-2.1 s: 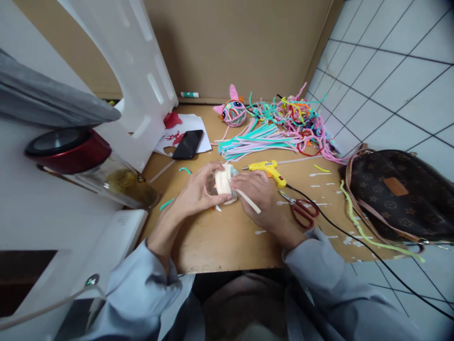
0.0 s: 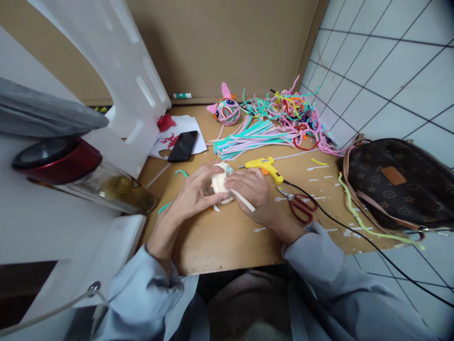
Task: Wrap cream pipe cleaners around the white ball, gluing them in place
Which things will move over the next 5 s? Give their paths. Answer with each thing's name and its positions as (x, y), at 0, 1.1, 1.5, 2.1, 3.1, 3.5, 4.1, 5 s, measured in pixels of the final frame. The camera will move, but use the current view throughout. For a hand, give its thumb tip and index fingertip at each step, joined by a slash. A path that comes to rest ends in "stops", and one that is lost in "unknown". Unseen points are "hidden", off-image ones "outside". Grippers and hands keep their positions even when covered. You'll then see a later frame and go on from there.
cream pipe cleaner: (236, 194) (236, 194) (237, 193) (236, 193) (222, 197) (209, 186) (199, 175) (201, 178)
yellow hot glue gun: (265, 166) (265, 166) (265, 166) (265, 166) (265, 166) (263, 164) (263, 155) (250, 156)
left hand: (228, 194)/(224, 173) (232, 201)/(225, 171) (231, 200)/(226, 173) (231, 199)/(227, 172) (230, 196)/(227, 172) (226, 193)/(218, 168) stops
right hand: (231, 189)/(222, 190) (230, 188)/(222, 189) (231, 187)/(222, 189) (230, 187)/(223, 190) (238, 184)/(223, 180) (264, 163)/(274, 163) (262, 163)/(270, 156) (251, 166)/(255, 160)

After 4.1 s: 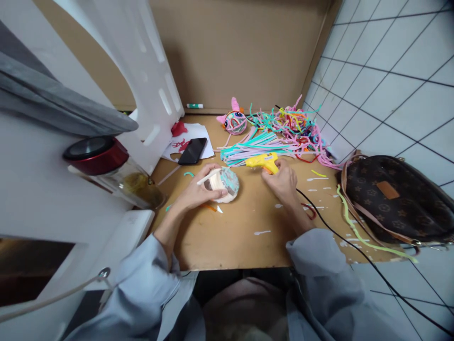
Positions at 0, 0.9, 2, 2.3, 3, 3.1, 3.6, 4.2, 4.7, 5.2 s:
yellow hot glue gun: (265, 163) (254, 163) (254, 163) (255, 163) (255, 163) (255, 163) (254, 163) (256, 163) (255, 163) (264, 170)
right hand: (264, 171)/(272, 165) (254, 173)/(258, 167) (255, 173)/(259, 168) (256, 173)/(259, 169) (257, 173)/(259, 169) (257, 173)/(259, 169) (257, 172)/(258, 169) (258, 173)/(260, 170) (256, 173)/(260, 170) (264, 176)/(269, 173)

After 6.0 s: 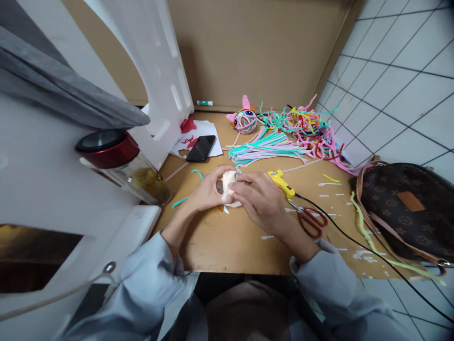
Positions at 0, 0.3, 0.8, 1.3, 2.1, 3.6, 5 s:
cream pipe cleaner: (228, 182) (232, 182) (237, 185) (241, 184) (242, 191) stops
right hand: (236, 192)/(227, 188) (240, 192)/(226, 194) (249, 193)/(239, 194) (251, 192)/(243, 191) (241, 190)/(230, 188) (245, 194)/(235, 194) (245, 194)/(235, 193)

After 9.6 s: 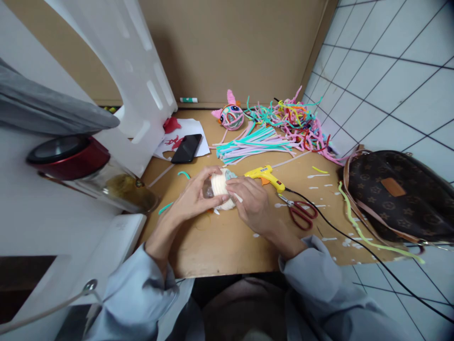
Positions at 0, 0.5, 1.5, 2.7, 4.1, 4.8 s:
ball wrapped in cream pipe cleaners: (221, 189) (221, 189) (221, 190) (224, 190) (229, 193) (230, 193)
left hand: (226, 195)/(221, 176) (227, 195)/(224, 176) (227, 193)/(223, 177) (228, 193)/(230, 178) (230, 209)/(233, 187) (230, 209)/(232, 189)
right hand: (234, 194)/(224, 193) (233, 193)/(224, 192) (235, 192)/(224, 190) (236, 190)/(225, 191) (245, 180)/(233, 177) (244, 175)/(237, 171)

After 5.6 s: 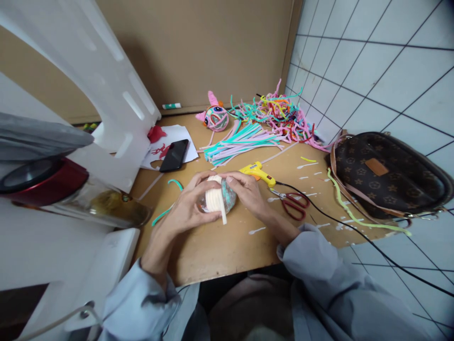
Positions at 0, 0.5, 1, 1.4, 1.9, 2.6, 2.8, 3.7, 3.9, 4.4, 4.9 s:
right hand: (226, 179)/(216, 179) (223, 181)/(212, 180) (227, 176)/(218, 167) (225, 177)/(216, 177) (230, 170)/(227, 166) (225, 179)/(215, 174) (224, 181)/(214, 176) (240, 163)/(244, 182) (244, 162)/(241, 180) (231, 170)/(223, 168) (244, 162)/(230, 162)

